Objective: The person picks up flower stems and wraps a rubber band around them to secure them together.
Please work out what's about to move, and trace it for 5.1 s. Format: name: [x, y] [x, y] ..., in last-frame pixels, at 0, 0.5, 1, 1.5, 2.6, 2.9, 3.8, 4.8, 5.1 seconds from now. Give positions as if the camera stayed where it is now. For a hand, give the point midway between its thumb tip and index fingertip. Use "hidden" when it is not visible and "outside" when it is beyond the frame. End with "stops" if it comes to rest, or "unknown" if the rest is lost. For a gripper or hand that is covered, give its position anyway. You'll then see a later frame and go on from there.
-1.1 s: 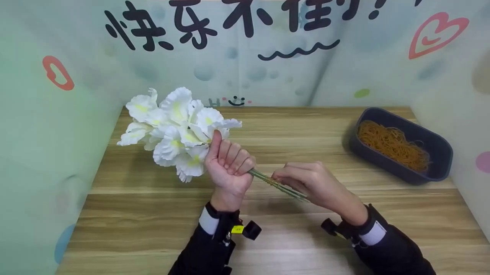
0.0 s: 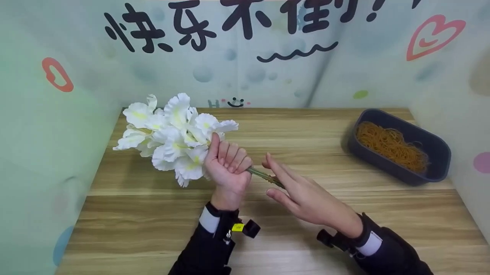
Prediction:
bunch of white artificial flowers: [190, 144] [189, 143] [192, 141] [201, 130] [233, 119] [241, 115] [274, 135] [272, 143] [271, 143]
left hand: [217, 142] [216, 142] [220, 141] [232, 140] [261, 154] [258, 156] [272, 166] [271, 174] [271, 173]
right hand: [267, 167] [264, 170] [269, 182] [271, 189] [275, 186] [271, 191] [274, 203] [276, 210] [275, 210]

